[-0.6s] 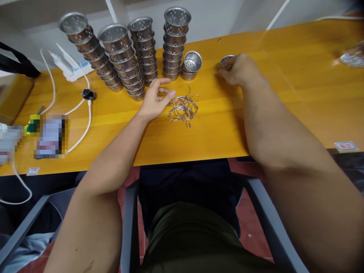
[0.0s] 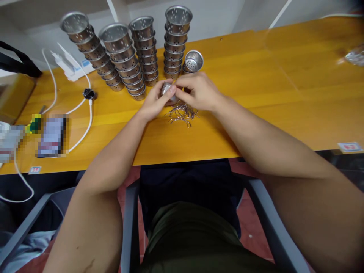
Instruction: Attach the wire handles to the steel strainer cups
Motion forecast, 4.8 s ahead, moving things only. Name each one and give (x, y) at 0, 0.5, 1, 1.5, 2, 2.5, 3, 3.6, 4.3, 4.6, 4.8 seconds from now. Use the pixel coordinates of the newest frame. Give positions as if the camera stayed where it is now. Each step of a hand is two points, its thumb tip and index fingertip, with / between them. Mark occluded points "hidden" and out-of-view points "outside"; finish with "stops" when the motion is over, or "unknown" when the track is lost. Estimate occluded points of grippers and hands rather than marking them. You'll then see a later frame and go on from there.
perforated steel strainer cup: (169, 92) (173, 89) (172, 88) (174, 90) (166, 84) (166, 82) (203, 45) (197, 54) stops
left hand: (172, 86)/(173, 82) (177, 102)/(173, 81) (174, 91)/(172, 84) (168, 82)/(174, 87) (162, 81)/(164, 79) (164, 89)/(158, 76) (170, 96)/(167, 81) (174, 94)/(169, 84) (174, 92)/(170, 86) (158, 74)/(157, 64) (162, 70)/(158, 60)
right hand: (164, 92)/(177, 96) (164, 95)/(173, 80) (167, 86)/(170, 79) (169, 71)/(175, 78) (185, 54)/(187, 62) (168, 96)/(172, 78) (194, 61)/(196, 64) (192, 69)/(190, 69) (190, 77)/(193, 58) (197, 67)/(198, 56) (194, 69)/(196, 58)

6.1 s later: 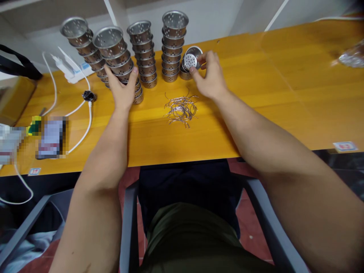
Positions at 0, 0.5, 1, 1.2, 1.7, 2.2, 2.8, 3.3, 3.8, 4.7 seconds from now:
perforated steel strainer cup: (109, 40) (103, 44) (94, 32) (161, 53) (179, 82) (192, 78) (198, 76) (216, 77) (221, 78) (221, 78)
perforated steel strainer cup: (115, 56) (109, 63) (103, 58) (158, 73) (173, 87) (182, 87) (193, 94) (190, 91) stops
perforated steel strainer cup: (119, 65) (114, 70) (110, 68) (155, 82) (166, 92) (158, 87) (152, 82) (153, 81) (162, 83) (163, 81)
perforated steel strainer cup: (122, 74) (118, 77) (115, 76) (152, 90) (163, 97) (155, 95) (151, 91) stops
left hand: (131, 75)/(109, 56) (127, 74)/(104, 56) (123, 75)/(88, 54) (165, 97)/(145, 62) (179, 112)/(171, 81) (170, 102)/(156, 73) (164, 88)/(152, 79) (164, 93)/(150, 75) (171, 97)/(158, 73) (167, 100)/(156, 75)
right hand: (188, 71)/(191, 64) (190, 71)/(191, 62) (163, 109)/(160, 81) (158, 114)/(154, 78) (157, 102)/(162, 74) (177, 86)/(175, 65) (189, 89)/(192, 71) (209, 88)/(213, 78) (186, 102)/(183, 101) (183, 100)/(183, 104)

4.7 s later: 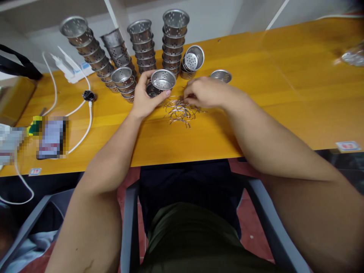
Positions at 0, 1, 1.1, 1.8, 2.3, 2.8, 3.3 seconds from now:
perforated steel strainer cup: (163, 80) (155, 82) (158, 83) (172, 91) (172, 91) (164, 87) (165, 87)
perforated steel strainer cup: (154, 91) (152, 92) (154, 93) (165, 100) (165, 100) (159, 96) (159, 97)
thin bent wire handle: (183, 102) (181, 83) (182, 76) (176, 82) (176, 82) (174, 87) (172, 89)
left hand: (167, 99)/(157, 74) (169, 94)/(153, 75) (171, 95)/(155, 76) (183, 111)/(172, 84) (182, 111)/(172, 85) (173, 98)/(167, 88) (174, 102)/(167, 84)
right hand: (184, 100)/(184, 103) (173, 88)/(180, 85) (172, 81)/(182, 79) (165, 84)/(169, 83) (166, 84)/(173, 82) (164, 91)/(178, 85) (161, 90)/(177, 86)

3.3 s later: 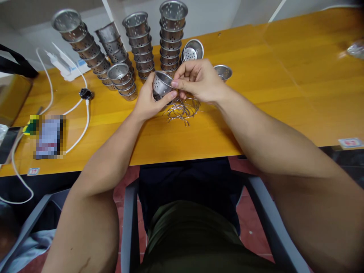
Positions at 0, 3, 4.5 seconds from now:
perforated steel strainer cup: (163, 83) (243, 62) (243, 63)
perforated steel strainer cup: (158, 95) (160, 89) (154, 82)
left hand: (173, 99)/(166, 81) (172, 96)/(161, 75) (167, 87)/(147, 64)
right hand: (159, 86)/(176, 83) (235, 59)/(243, 55) (181, 104)/(180, 103)

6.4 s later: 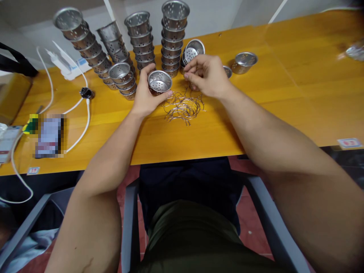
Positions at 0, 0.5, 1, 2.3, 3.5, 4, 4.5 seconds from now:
perforated steel strainer cup: (160, 82) (173, 96) (175, 96) (168, 83) (172, 90) (173, 90) (166, 89)
thin bent wire handle: (185, 80) (184, 73) (181, 71) (179, 72) (175, 81) (176, 83) (173, 87)
left hand: (173, 92)/(158, 64) (179, 117)/(177, 89) (181, 118)/(179, 92) (175, 104)/(166, 72) (179, 110)/(170, 81) (185, 108)/(174, 79) (174, 100)/(170, 85)
right hand: (174, 81)/(183, 72) (170, 70)/(175, 63) (169, 76)/(181, 66) (171, 74)/(177, 72) (167, 84)/(177, 83) (163, 81)/(176, 81) (173, 88)/(173, 86)

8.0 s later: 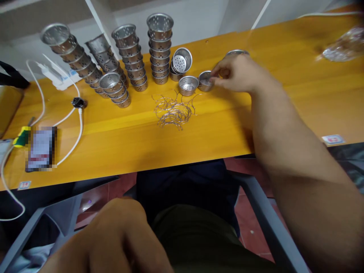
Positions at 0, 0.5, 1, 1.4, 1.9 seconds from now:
perforated steel strainer cup: (206, 81) (209, 80) (177, 74) (166, 86) (152, 87)
right hand: (215, 83)/(211, 80) (214, 88)/(215, 85) (181, 91)/(178, 90) (170, 105)/(163, 101) unknown

